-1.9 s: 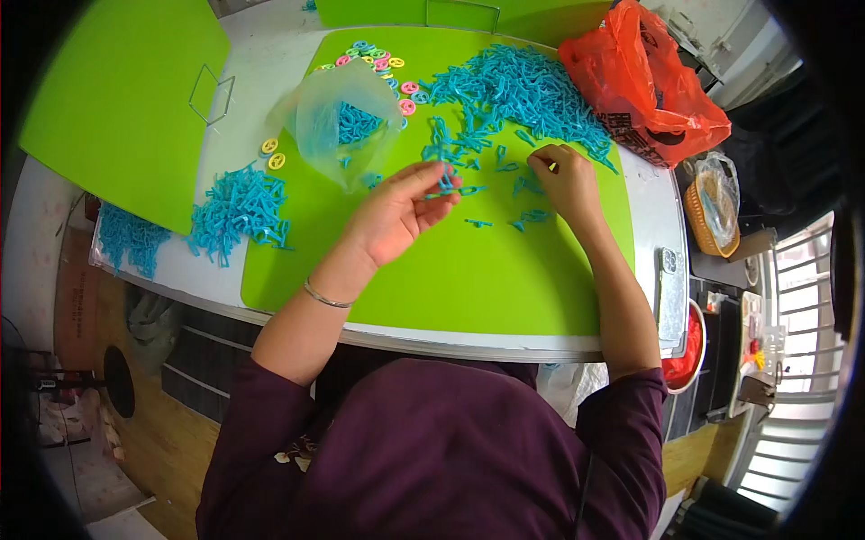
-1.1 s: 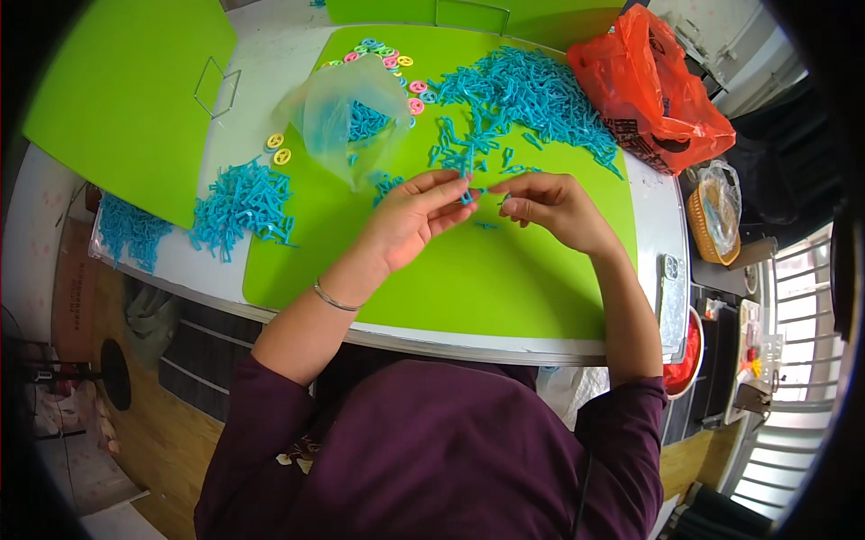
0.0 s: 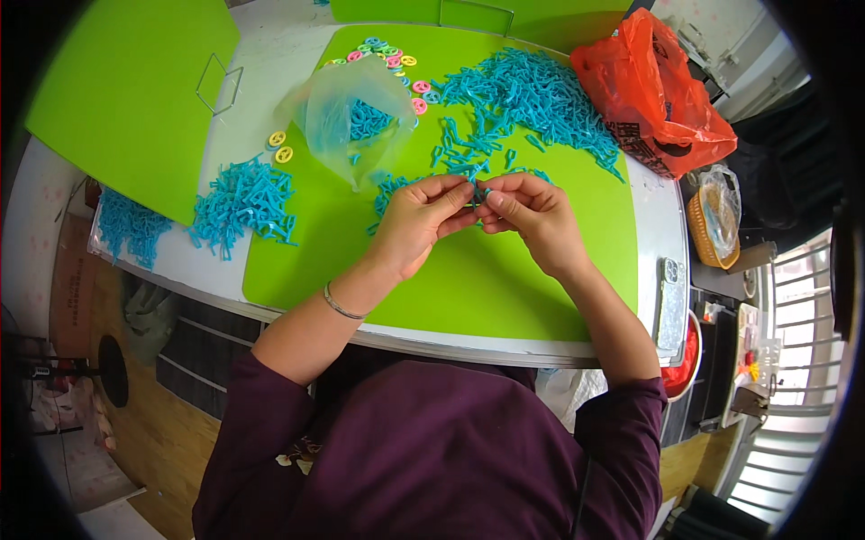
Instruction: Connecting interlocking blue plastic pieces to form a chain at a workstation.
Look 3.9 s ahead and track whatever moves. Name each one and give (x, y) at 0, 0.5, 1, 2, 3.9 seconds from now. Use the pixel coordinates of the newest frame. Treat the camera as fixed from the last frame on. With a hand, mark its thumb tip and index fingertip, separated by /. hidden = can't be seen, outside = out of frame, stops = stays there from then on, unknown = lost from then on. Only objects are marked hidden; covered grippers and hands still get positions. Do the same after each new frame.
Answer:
blue plastic link assembly: (476, 189) (476, 187) (475, 190) (266, 195) hidden
left hand: (464, 187)/(476, 186) (466, 190)/(477, 186) (462, 196)/(467, 190) (276, 200)/(281, 193) unknown
right hand: (500, 192)/(487, 188) (503, 190)/(492, 194) (486, 202)/(483, 200) (504, 155)/(503, 147) (510, 194)/(510, 173)

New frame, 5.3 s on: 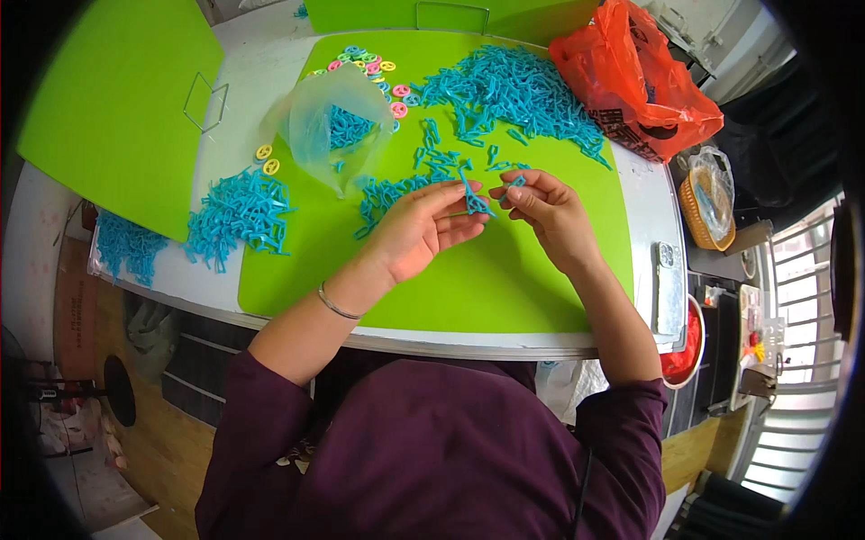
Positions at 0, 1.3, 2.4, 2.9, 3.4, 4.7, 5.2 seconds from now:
blue plastic link assembly: (473, 198) (482, 220) (397, 141) (436, 157) (445, 185) (489, 220) (488, 212)
blue plastic loop link: (515, 184) (496, 198) hidden hidden hidden hidden hidden
small blue plastic connector: hidden hidden (455, 238) (471, 221) (486, 205) (498, 215) (497, 208)
left hand: (458, 185)/(475, 188) (479, 216)/(493, 197) (402, 146)/(409, 137) (420, 152)/(433, 147) (458, 193)/(460, 176) (475, 219)/(468, 161) (474, 212)/(473, 186)
right hand: (514, 191)/(502, 176) (507, 206)/(505, 197) (462, 247)/(466, 223) (527, 180)/(532, 175) (493, 216)/(493, 208) (509, 202)/(501, 205) (505, 207)/(500, 208)

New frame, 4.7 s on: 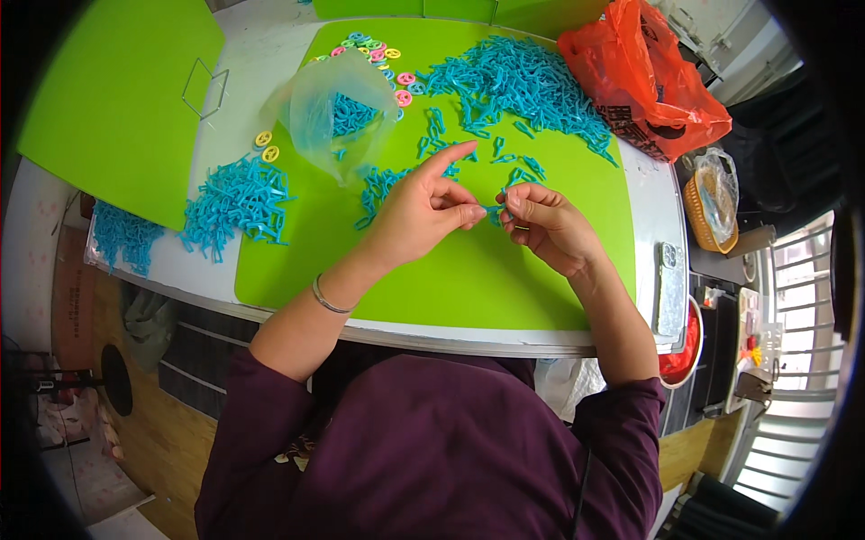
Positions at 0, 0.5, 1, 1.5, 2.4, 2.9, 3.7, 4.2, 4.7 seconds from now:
blue plastic link assembly: (493, 213) (493, 206) (500, 222) (489, 198) (451, 169) (467, 169) (471, 165) (417, 154) (212, 203)
left hand: (479, 213)/(473, 153) (479, 205)/(478, 178) (485, 215)/(481, 222) (487, 199)/(492, 202) (439, 160)/(450, 157) (451, 172)/(461, 167) (463, 168)/(469, 159) (437, 178)/(435, 159) (216, 199)/(212, 172)
right hand: (515, 196)/(507, 199) (510, 202)/(505, 202) (513, 205)/(511, 203) (518, 186)/(513, 184) (488, 175)/(477, 165) (489, 173)/(477, 173) (485, 178)/(479, 175) (499, 171)/(482, 166) (506, 116)/(499, 103)

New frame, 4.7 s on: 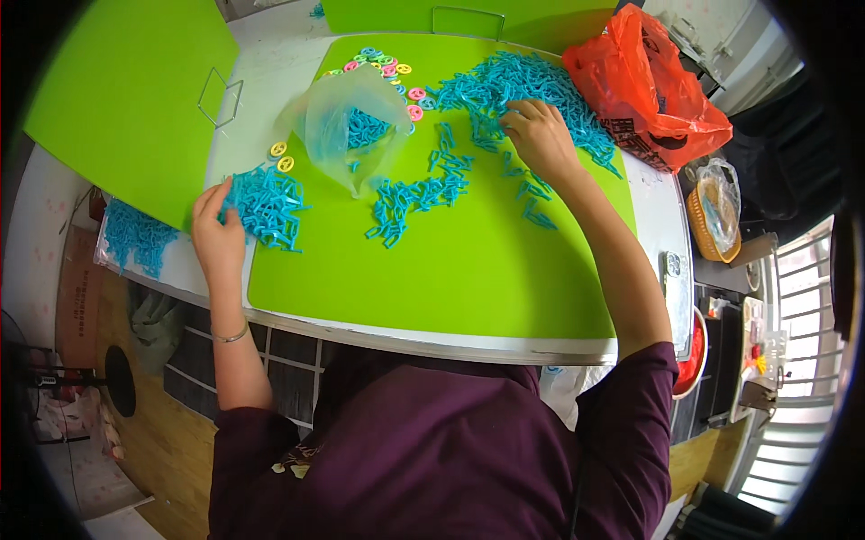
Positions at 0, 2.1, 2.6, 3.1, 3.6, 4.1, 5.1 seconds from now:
curved blue plastic piece: hidden (464, 222) (467, 214) (392, 163) (380, 150) (437, 194) (449, 207)
left hand: (229, 206)/(226, 180) (452, 205)/(457, 198) (461, 214)/(462, 206) (397, 171)/(405, 155) (371, 149)/(386, 130) (433, 193)/(448, 183) (444, 205)/(459, 194)
right hand: (511, 129)/(504, 117) (484, 214)/(472, 209) (474, 221)/(466, 218) (490, 190)/(482, 181) (476, 204)/(473, 193) (506, 187)/(500, 184) (511, 196)/(515, 187)

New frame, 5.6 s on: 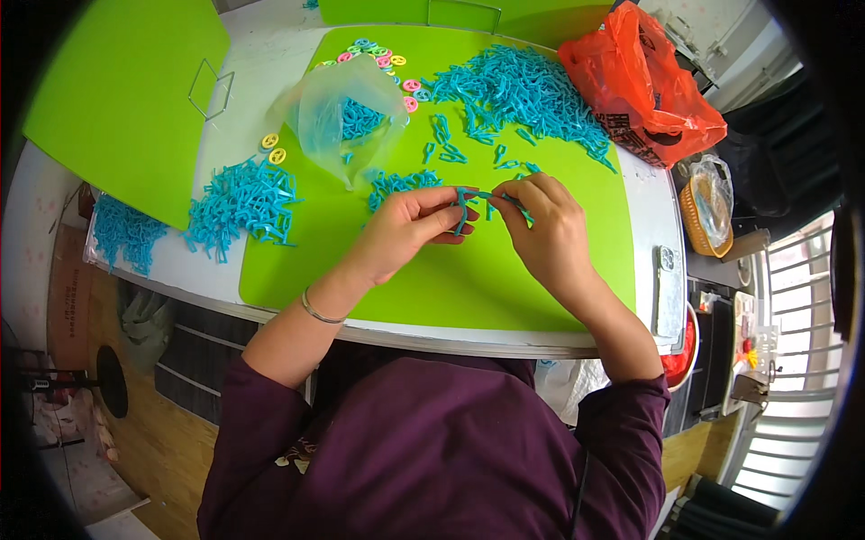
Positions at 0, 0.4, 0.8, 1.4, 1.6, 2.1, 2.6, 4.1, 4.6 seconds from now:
curved blue plastic piece: (461, 211) (456, 214) (460, 211) (453, 209) (426, 184) (444, 202) (479, 220) (474, 252) (225, 199)
blue plastic loop link: hidden hidden hidden hidden hidden (514, 192) (512, 192) (485, 248) hidden
left hand: (458, 212)/(475, 203) (457, 212)/(474, 201) (468, 223)/(474, 206) (473, 219)/(482, 211) (446, 188)/(451, 177) (456, 220)/(457, 206) (464, 222)/(468, 212) (463, 237)/(460, 235) (251, 186)/(245, 176)
right hand: (500, 200)/(505, 193) (493, 210)/(499, 209) (491, 213)/(494, 208) (494, 203)/(482, 204) (514, 186)/(489, 189) (515, 189)/(498, 183) (515, 200)/(505, 189) (487, 228)/(482, 229) (509, 187)/(506, 175)

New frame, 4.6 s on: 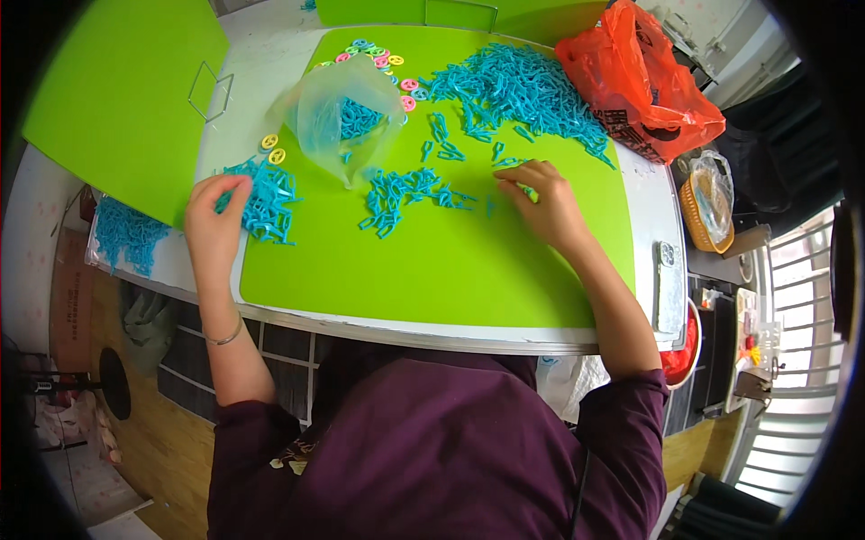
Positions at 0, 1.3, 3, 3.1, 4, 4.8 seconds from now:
curved blue plastic piece: hidden hidden (387, 143) (385, 142) (424, 174) (452, 199)
blue plastic loop link: hidden hidden hidden hidden (440, 140) (468, 181)
left hand: (252, 186)/(245, 175) (449, 127)/(430, 118) (381, 138)/(392, 133) (380, 138)/(391, 132) (424, 171)/(437, 161) (448, 195)/(467, 186)
right hand: (508, 184)/(505, 173) (500, 194)/(493, 176) (447, 227)/(444, 211) (452, 223)/(449, 208) (453, 139)/(457, 132) (494, 192)/(493, 183)

